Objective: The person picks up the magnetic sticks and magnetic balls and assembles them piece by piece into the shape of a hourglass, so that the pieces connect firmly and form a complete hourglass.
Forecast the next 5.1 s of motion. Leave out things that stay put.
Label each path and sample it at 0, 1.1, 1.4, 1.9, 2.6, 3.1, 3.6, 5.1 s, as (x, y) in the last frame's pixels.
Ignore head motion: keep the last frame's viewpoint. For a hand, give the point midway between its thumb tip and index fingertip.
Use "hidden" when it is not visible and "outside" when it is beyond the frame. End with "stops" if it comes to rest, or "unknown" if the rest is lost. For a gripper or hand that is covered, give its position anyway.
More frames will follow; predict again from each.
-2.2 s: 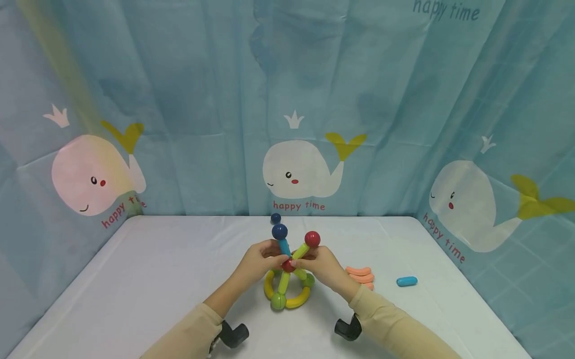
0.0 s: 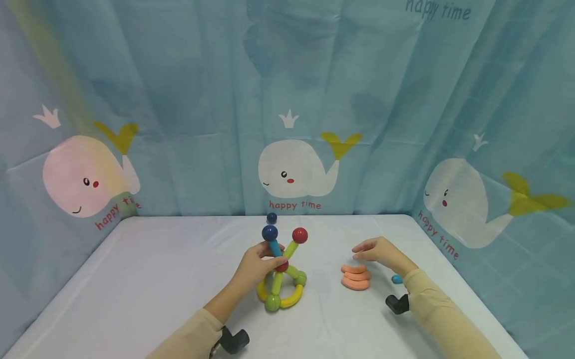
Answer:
orange curved magnetic stick: (354, 269) (346, 248) (333, 235) (316, 225) (289, 216) (285, 218) (285, 222) (285, 224)
right hand: (349, 257) (343, 250) (330, 235) (306, 225) (283, 216) (279, 218) stops

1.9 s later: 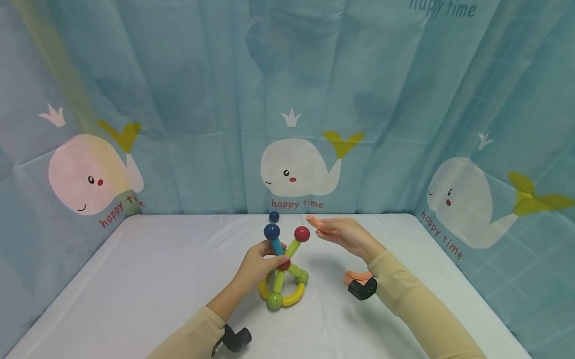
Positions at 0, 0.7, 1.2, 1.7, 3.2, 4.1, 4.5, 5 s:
orange curved magnetic stick: (318, 224) (290, 215) (286, 217) (287, 221) (286, 223) (287, 221) (285, 220) (291, 219)
right hand: (308, 224) (285, 215) (281, 217) (283, 217) (283, 220) (281, 220) (279, 221) (285, 219)

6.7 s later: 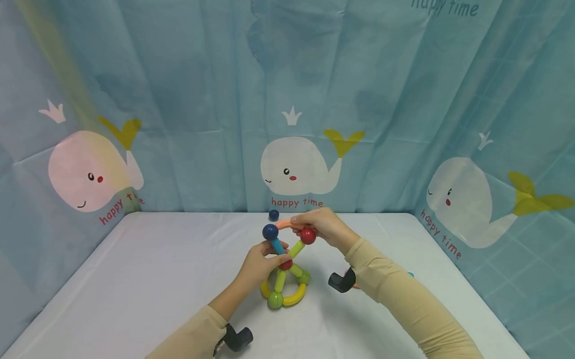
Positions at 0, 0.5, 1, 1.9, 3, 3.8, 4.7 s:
right hand: (285, 224) (284, 224) (285, 225) (286, 227) (300, 223) (362, 249) (396, 271)

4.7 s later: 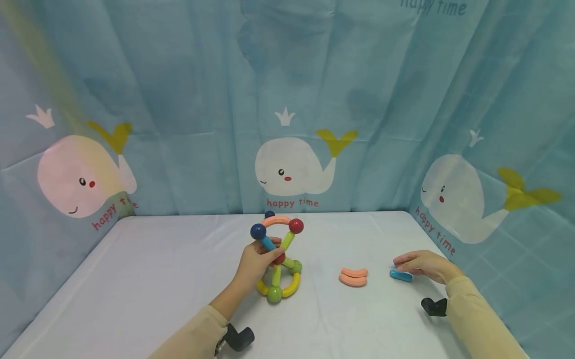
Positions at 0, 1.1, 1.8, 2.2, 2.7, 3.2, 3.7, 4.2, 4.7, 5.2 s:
orange curved magnetic stick: (277, 219) (277, 219) (277, 219) (277, 219) (276, 219) (276, 219) (276, 219) (276, 220) (273, 220) (264, 222)
short blue magnetic stick: (401, 275) (363, 256) (303, 249) (293, 248) (288, 248) (285, 249) (284, 250) (282, 251) stops
left hand: (277, 246) (277, 246) (275, 244) (273, 243) (273, 242) (273, 243) (273, 243) (271, 244) (269, 243) (262, 248)
right hand: (392, 268) (359, 255) (298, 250) (287, 250) (280, 250) (277, 251) (275, 252) (280, 256) (270, 260) (267, 260)

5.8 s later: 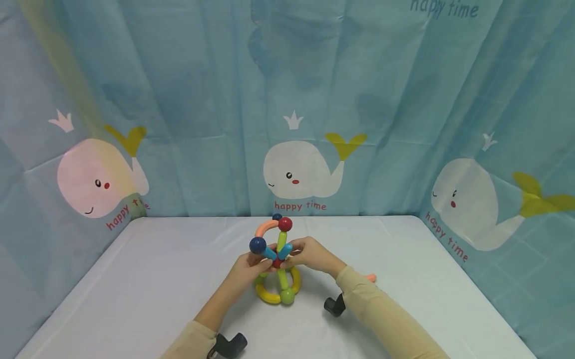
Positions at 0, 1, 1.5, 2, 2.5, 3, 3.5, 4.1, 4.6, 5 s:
dark blue magnetic ball: (277, 217) (277, 217) (277, 217) (276, 220) (279, 221) (296, 220) (296, 235) (293, 239) stops
right hand: (274, 262) (281, 216) (274, 214) (270, 221) (275, 226) (293, 220) (294, 233) (291, 237) (287, 241) (287, 241)

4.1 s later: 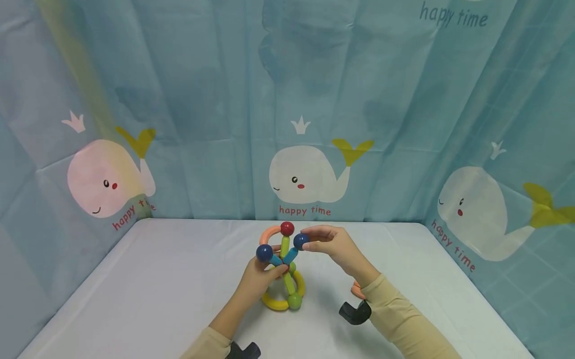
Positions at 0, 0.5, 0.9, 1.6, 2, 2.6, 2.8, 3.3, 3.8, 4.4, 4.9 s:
orange curved magnetic stick: (370, 285) (370, 285) (370, 285) (370, 285) (370, 285) (369, 284) (369, 285) (357, 270) (342, 268) (343, 270) (339, 264)
right hand: (297, 241) (292, 244) (293, 244) (350, 255) (358, 271) (359, 284) (358, 287) (345, 266) (331, 263) (334, 264) (329, 257)

